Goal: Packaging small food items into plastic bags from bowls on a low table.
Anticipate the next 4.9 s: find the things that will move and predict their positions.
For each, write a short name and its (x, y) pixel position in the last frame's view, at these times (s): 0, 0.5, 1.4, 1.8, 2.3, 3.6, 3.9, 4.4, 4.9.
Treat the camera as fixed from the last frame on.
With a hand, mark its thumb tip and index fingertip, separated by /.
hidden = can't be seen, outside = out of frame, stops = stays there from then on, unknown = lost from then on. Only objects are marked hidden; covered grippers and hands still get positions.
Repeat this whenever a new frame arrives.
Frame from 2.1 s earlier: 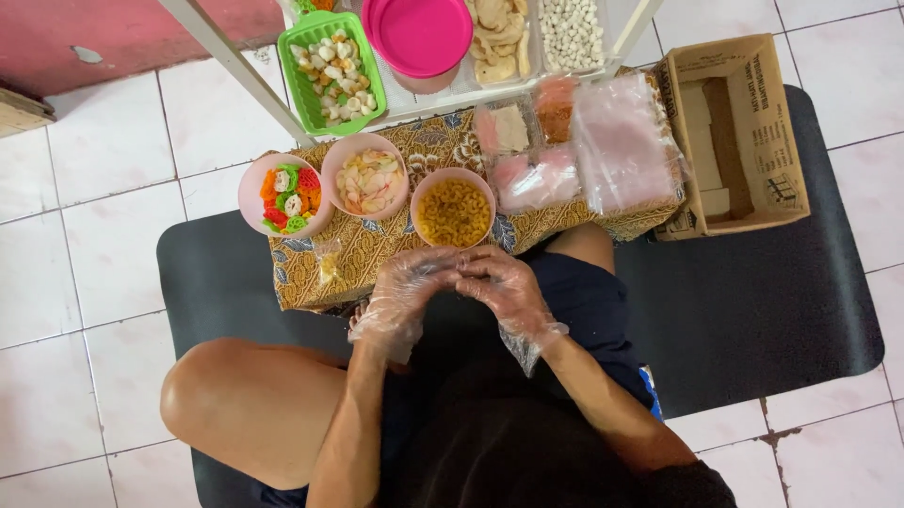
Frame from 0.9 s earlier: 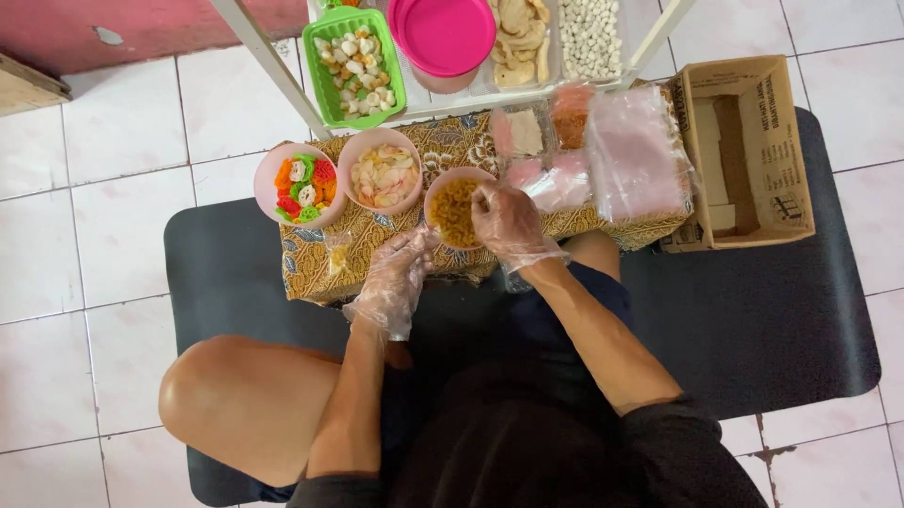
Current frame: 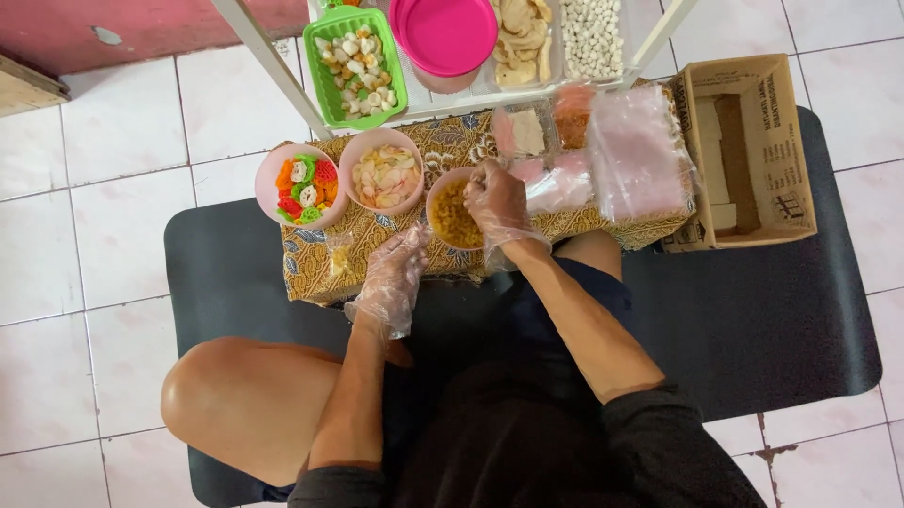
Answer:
right hand: (476, 181)/(475, 181) (474, 188)/(473, 188) (486, 181)/(492, 173) (473, 190)/(477, 182) (485, 179)/(486, 177) (467, 201)/(469, 198) (467, 196)/(466, 196) (469, 195)/(470, 191) (483, 182)/(487, 181)

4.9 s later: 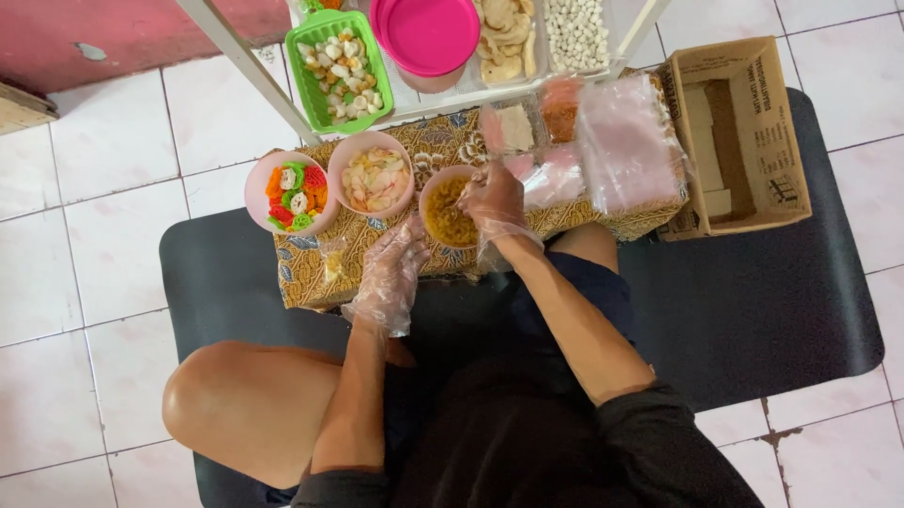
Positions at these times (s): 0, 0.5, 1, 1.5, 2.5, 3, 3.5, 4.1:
right hand: (474, 182)/(478, 180) (467, 185)/(469, 185) (472, 189)/(474, 185) (464, 181)/(468, 172) (469, 174)/(468, 173) (468, 183)/(468, 185) (468, 187)/(468, 189) (463, 191)/(462, 190)

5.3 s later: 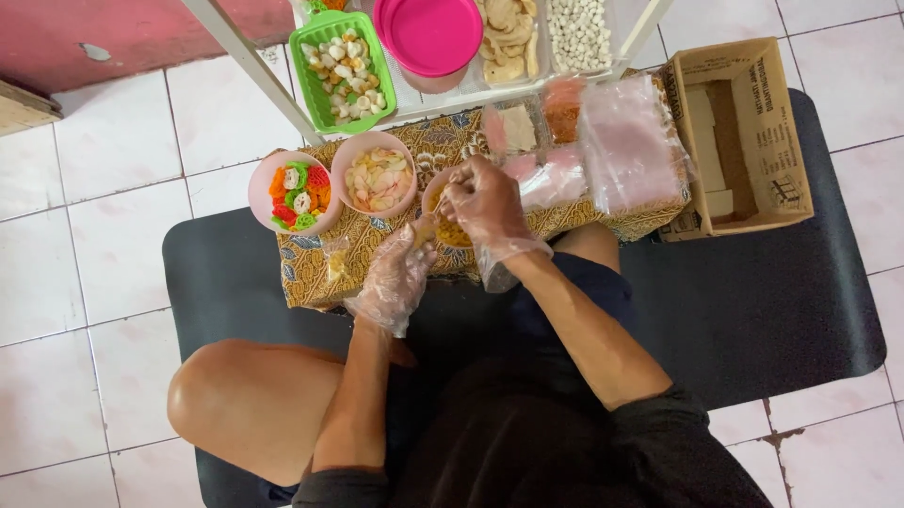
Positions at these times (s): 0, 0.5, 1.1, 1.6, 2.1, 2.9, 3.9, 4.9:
small spoon: (439, 207) hidden hidden (462, 212) (463, 210) (473, 199) (457, 204) (460, 201)
right hand: (453, 187)/(452, 180) (435, 209)/(437, 209) (483, 179)/(483, 180) (468, 199)/(468, 199) (471, 191)/(474, 189) (487, 182)/(490, 177) (471, 180)/(469, 180) (474, 181)/(474, 177)

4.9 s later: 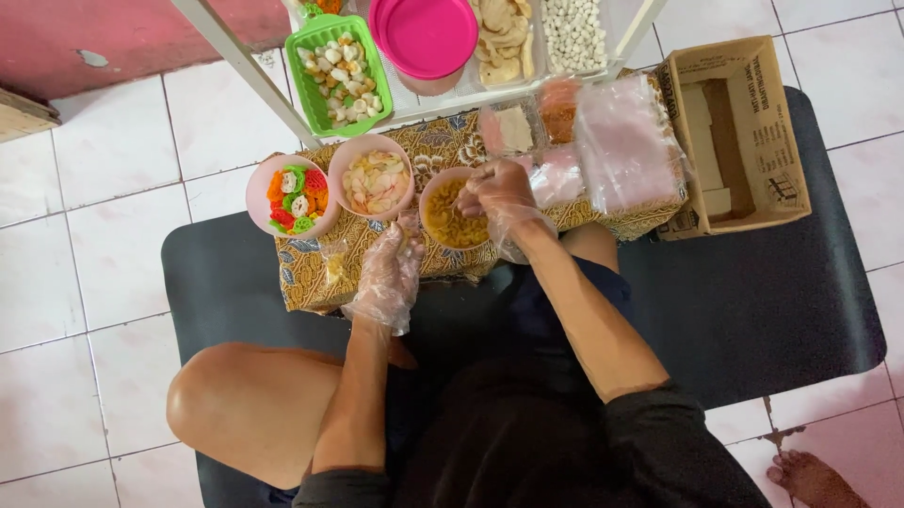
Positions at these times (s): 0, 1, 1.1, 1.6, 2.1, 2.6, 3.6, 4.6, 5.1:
small clear plastic bag: (405, 230) (415, 236) (413, 237) (413, 242) (409, 235) (412, 233) (411, 232) (430, 230) (430, 221)
small spoon: (456, 202) (426, 211) (423, 214) (427, 216) (447, 212) (462, 209) (466, 203) (440, 209) hidden
left hand: (398, 221)/(404, 221) (404, 220)/(421, 222) (402, 221)/(423, 223) (393, 224)/(431, 222) (397, 223)/(414, 217) (406, 228)/(418, 219) (405, 225)/(415, 216) (408, 213)/(441, 207) (415, 208)/(440, 200)
right hand: (470, 181)/(470, 178) (435, 192)/(433, 186) (432, 195)/(428, 194) (440, 202)/(442, 201) (479, 175)/(477, 179) (469, 195)/(468, 195) (472, 188)/(473, 182) (450, 190)/(452, 187) (478, 170)/(476, 172)

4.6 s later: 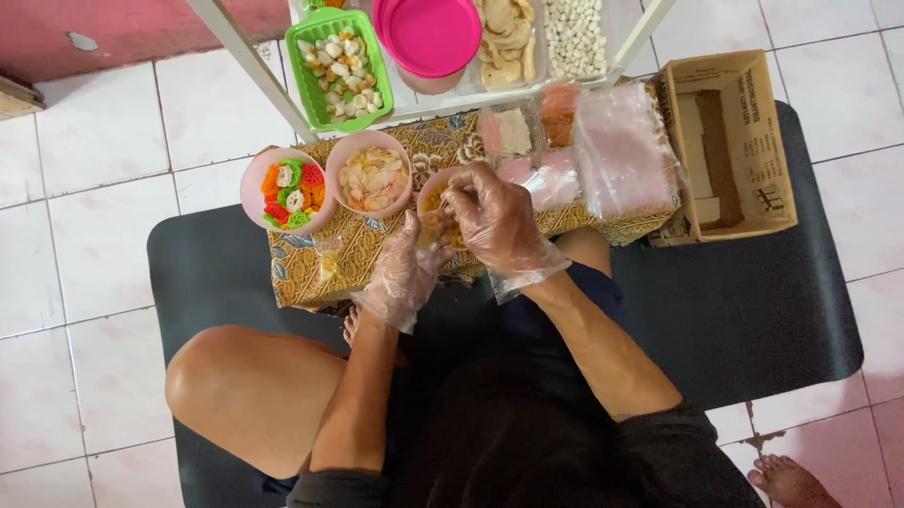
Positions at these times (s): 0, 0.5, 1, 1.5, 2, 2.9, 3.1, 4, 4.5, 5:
small clear plastic bag: (429, 229) (429, 220) (427, 218) (436, 215) (441, 214) (444, 217) (449, 222) (467, 206) (446, 210) (441, 218)
left hand: (408, 211)/(440, 206) (415, 206)/(440, 198) (417, 203)/(440, 192) (427, 207)/(441, 197) (442, 227)/(428, 210) (456, 231)/(443, 211) (447, 222)/(445, 207) (434, 218)/(426, 192) (456, 228)/(439, 207) (445, 212)/(438, 204)
right hand: (453, 189)/(455, 186) (483, 170)/(480, 172) (483, 189)/(483, 183) (442, 215)/(445, 213) (452, 212)/(457, 215) (444, 206)/(449, 187) (448, 205)/(455, 197) (481, 184)/(486, 173) (449, 211)/(461, 181) (440, 232)/(450, 201)

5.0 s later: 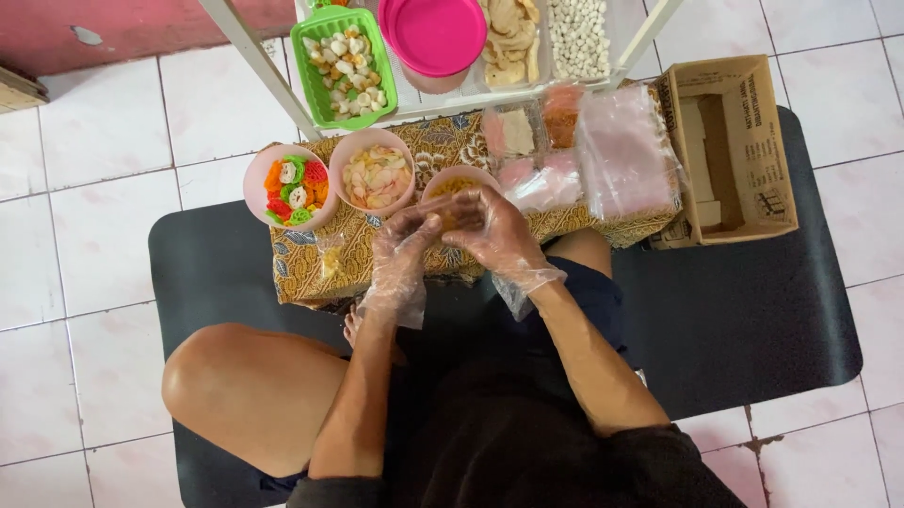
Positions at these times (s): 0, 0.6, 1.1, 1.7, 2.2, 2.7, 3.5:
small clear plastic bag: (445, 217) (437, 222) (445, 231) (448, 234) (445, 236) stops
left hand: (449, 211)/(443, 203) (437, 203)/(436, 199) (445, 208)/(445, 209) (455, 211)/(454, 212) (452, 213)/(452, 212) (452, 222)/(443, 222) (426, 218)/(431, 220)
right hand: (443, 232)/(454, 201) (437, 236)/(445, 223) (452, 220)/(452, 214) (454, 217)/(455, 214) (455, 214)/(455, 212) (448, 220)/(446, 219) (452, 218)/(447, 223)

